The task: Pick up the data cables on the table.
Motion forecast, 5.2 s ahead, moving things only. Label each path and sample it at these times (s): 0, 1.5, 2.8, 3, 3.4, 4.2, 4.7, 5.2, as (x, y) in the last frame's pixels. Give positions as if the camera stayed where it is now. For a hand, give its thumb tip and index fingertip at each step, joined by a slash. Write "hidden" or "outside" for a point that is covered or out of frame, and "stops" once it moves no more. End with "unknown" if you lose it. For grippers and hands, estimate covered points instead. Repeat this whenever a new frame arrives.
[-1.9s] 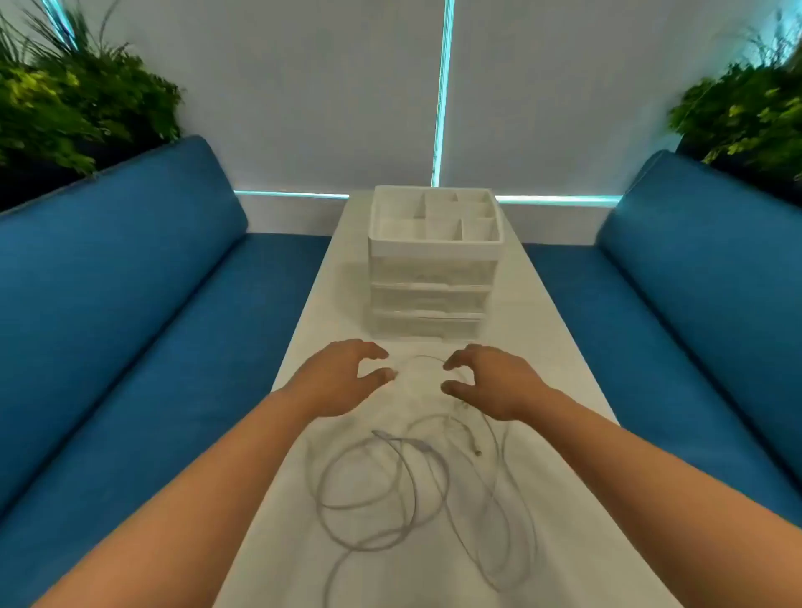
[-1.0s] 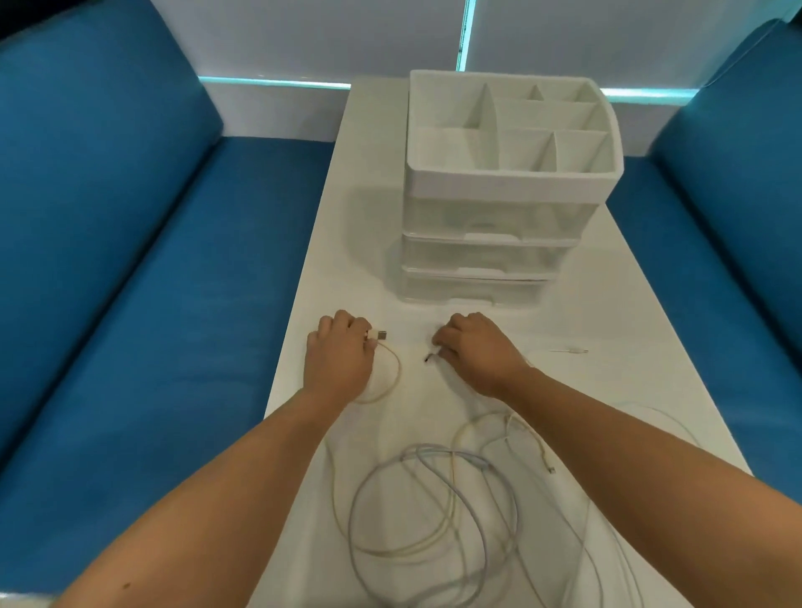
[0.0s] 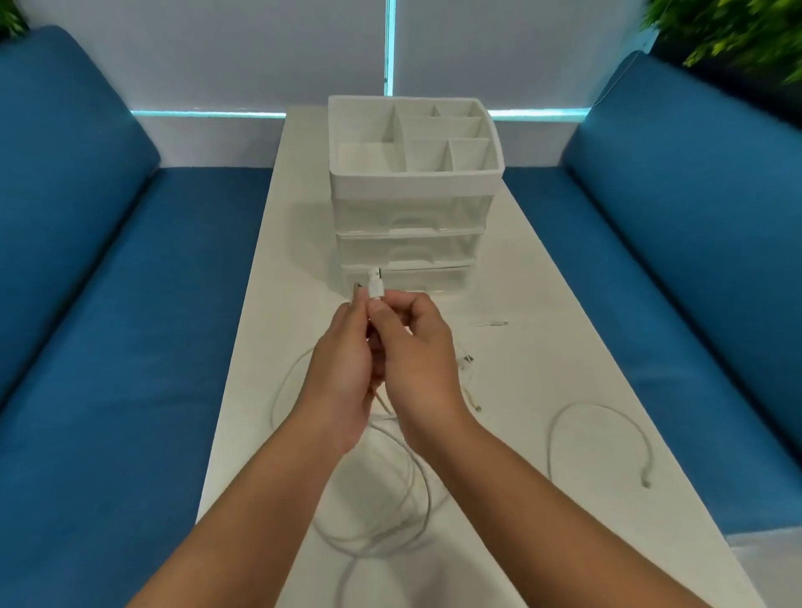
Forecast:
bunch of white data cables: (382, 420) (402, 441) (448, 421) (457, 421) (458, 406) (449, 453) (433, 460) (410, 449)
left hand: (364, 290)/(403, 310) (404, 335)/(398, 360) (453, 289)/(476, 301) (471, 286)/(495, 284) (487, 260)/(498, 291) (488, 306)/(488, 337) (504, 366)/(486, 385) (425, 298)/(427, 329)
right hand: (373, 301)/(366, 300) (462, 350)/(471, 362) (484, 282)/(473, 282) (486, 284)/(475, 279) (498, 259)/(486, 258) (584, 329)/(573, 330) (674, 497)/(648, 466) (585, 407)/(579, 409)

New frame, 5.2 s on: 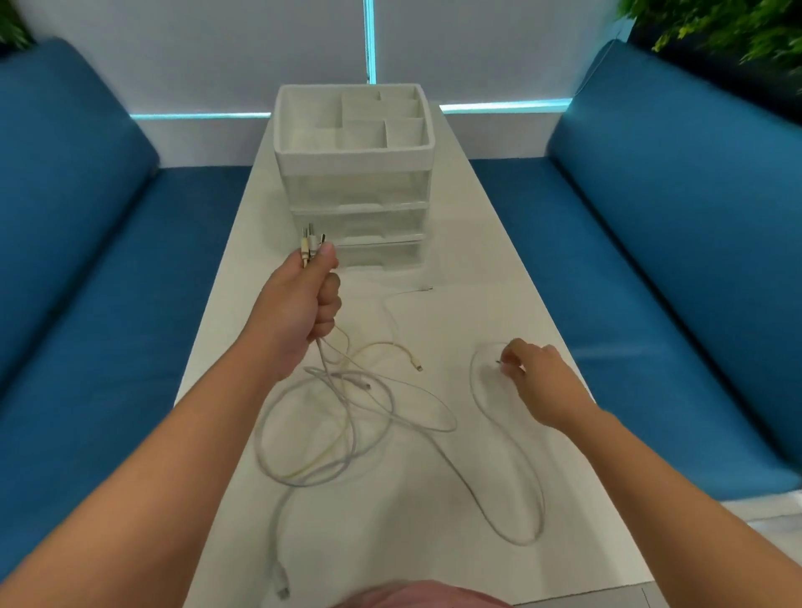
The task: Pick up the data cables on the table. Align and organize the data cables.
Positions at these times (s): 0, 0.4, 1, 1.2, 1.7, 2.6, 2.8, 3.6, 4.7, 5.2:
bunch of white data cables: (345, 395) (333, 393) (338, 362) (340, 352) (345, 358) (356, 334) (358, 252) (353, 263) (338, 330) (324, 332)
left hand: (329, 246)/(329, 271) (304, 231)/(291, 272) (337, 228)/(358, 236) (359, 234)/(377, 255) (359, 240)/(369, 236) (265, 195)/(271, 218) (251, 187)/(255, 207) (219, 190)/(220, 215) (185, 243)/(196, 280) (214, 236)/(220, 273)
right hand: (507, 358)/(505, 362) (417, 207)/(403, 214) (351, 215)/(340, 225) (351, 218)/(343, 221) (362, 218)/(341, 266) (383, 305)/(403, 305) (405, 233)/(414, 232) (406, 245)/(415, 239) (390, 387)/(366, 371) (350, 332)/(343, 335)

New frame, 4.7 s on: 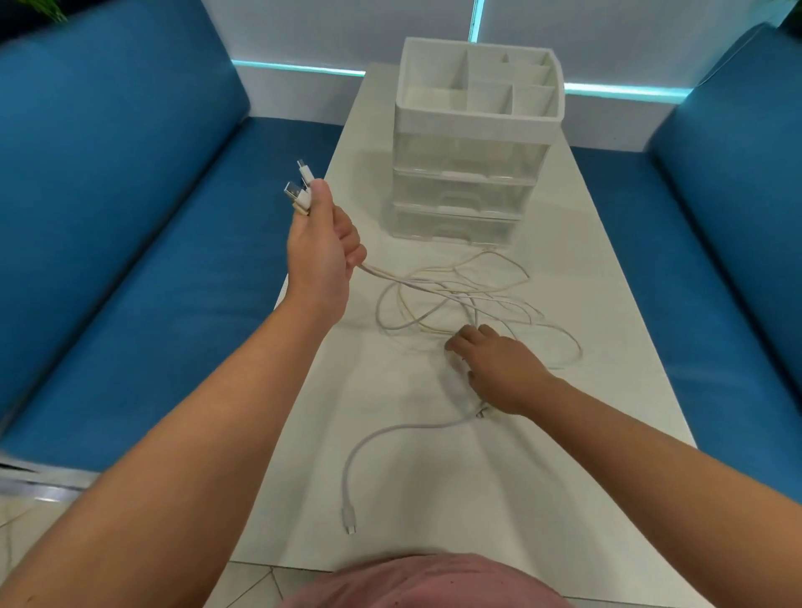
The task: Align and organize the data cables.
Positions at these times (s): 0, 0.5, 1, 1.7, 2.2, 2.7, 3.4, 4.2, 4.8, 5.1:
bunch of white data cables: (439, 295) (434, 294) (468, 250) (454, 259) (443, 256) (441, 245) (457, 257) (458, 273) (439, 286) (435, 293)
left hand: (319, 183)/(326, 221) (349, 180)/(351, 218) (422, 155)/(435, 187) (439, 173)/(453, 198) (411, 177)/(441, 212) (365, 149)/(380, 162) (359, 163)/(379, 181) (347, 127)/(362, 157) (374, 116)/(392, 146) (383, 144)/(397, 185)
right hand: (471, 362)/(448, 341) (456, 298)/(448, 300) (478, 124)/(465, 118) (463, 158)/(454, 142) (451, 235)/(445, 232) (491, 248)/(477, 241) (512, 233)/(494, 226) (580, 292)/(529, 252) (456, 316)/(448, 307) (459, 300)/(459, 301)

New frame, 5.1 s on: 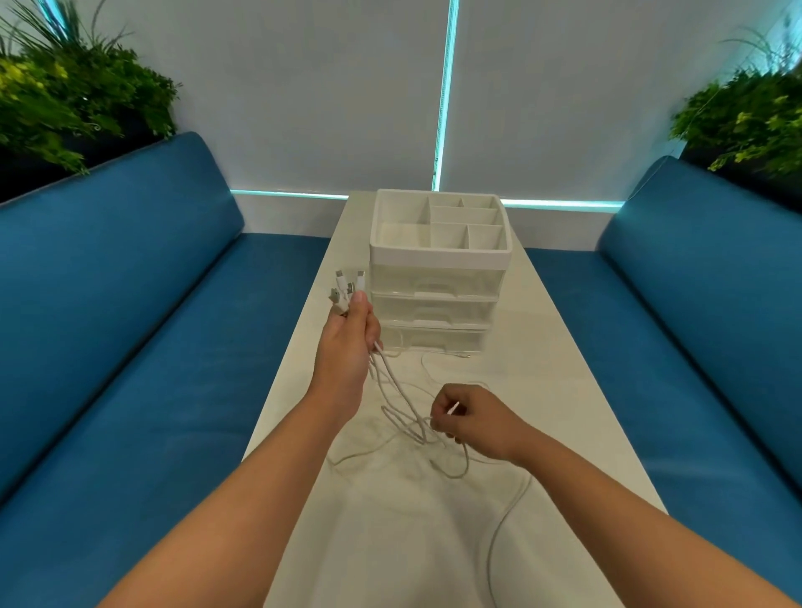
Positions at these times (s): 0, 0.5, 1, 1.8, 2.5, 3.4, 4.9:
bunch of white data cables: (411, 420) (401, 426) (420, 416) (443, 412) (442, 403) (442, 413) (441, 391)
left hand: (357, 291)/(370, 324) (369, 292)/(387, 314) (368, 278)/(386, 310) (419, 289)/(440, 290) (439, 294)/(455, 288) (433, 300)/(447, 305) (424, 291)/(445, 286)
right hand: (436, 421)/(436, 424) (401, 453)/(408, 420) (440, 431)/(442, 400) (421, 319)/(397, 317) (426, 317)/(414, 341) (432, 333)/(411, 342) (435, 325)/(422, 318)

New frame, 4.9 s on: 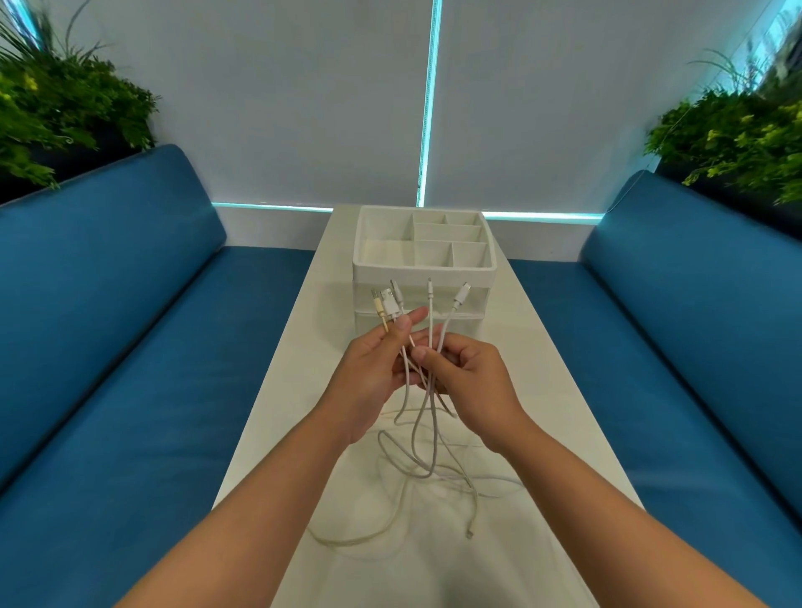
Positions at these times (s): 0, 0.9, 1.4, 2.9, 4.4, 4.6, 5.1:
bunch of white data cables: (426, 420) (426, 410) (423, 408) (426, 421) (415, 433) (410, 434) (437, 428)
left hand: (407, 315)/(429, 309) (411, 318)/(437, 321) (407, 318)/(436, 316) (428, 318)/(443, 307) (402, 312)/(424, 313) (389, 308)/(406, 316) (400, 312)/(413, 327)
right hand: (419, 350)/(405, 342) (420, 343)/(408, 342) (418, 347)/(402, 339) (434, 326)/(404, 314) (395, 342)/(405, 312) (378, 357)/(382, 349) (427, 382)/(432, 383)

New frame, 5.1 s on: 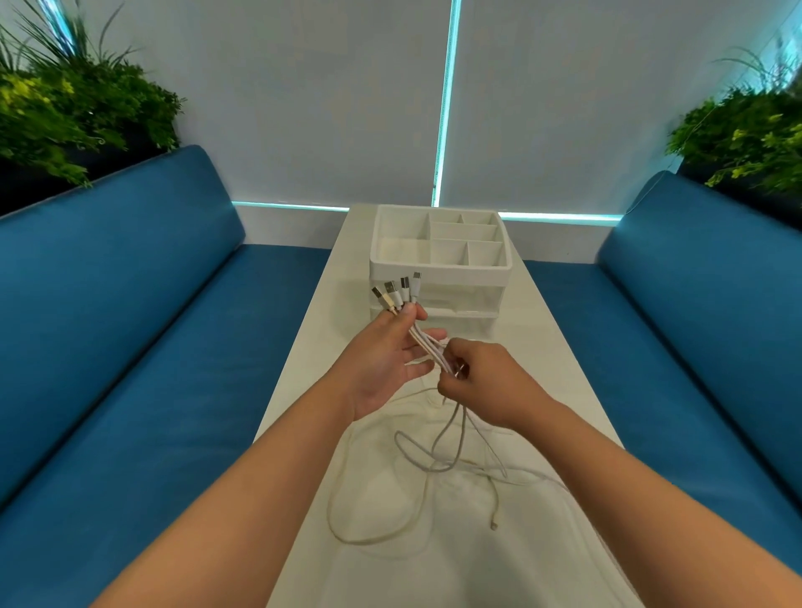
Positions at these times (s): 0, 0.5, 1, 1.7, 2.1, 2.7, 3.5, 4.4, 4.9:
bunch of white data cables: (451, 420) (452, 415) (433, 415) (439, 401) (445, 398) (437, 405) (461, 420) (472, 417) (467, 415)
left hand: (417, 306)/(430, 322) (411, 289)/(432, 315) (396, 233)/(399, 238) (398, 242)/(404, 248) (382, 248)/(389, 250) (396, 254)/(402, 293) (411, 249)/(430, 258) (410, 252)/(420, 262) (374, 232)/(390, 239)
right hand: (442, 376)/(447, 377) (433, 376)/(432, 384) (418, 405)/(419, 414) (413, 366)/(412, 352) (438, 393)/(440, 401) (394, 352)/(398, 323) (426, 336)/(416, 360) (443, 343)/(461, 388) (454, 369)/(453, 403)

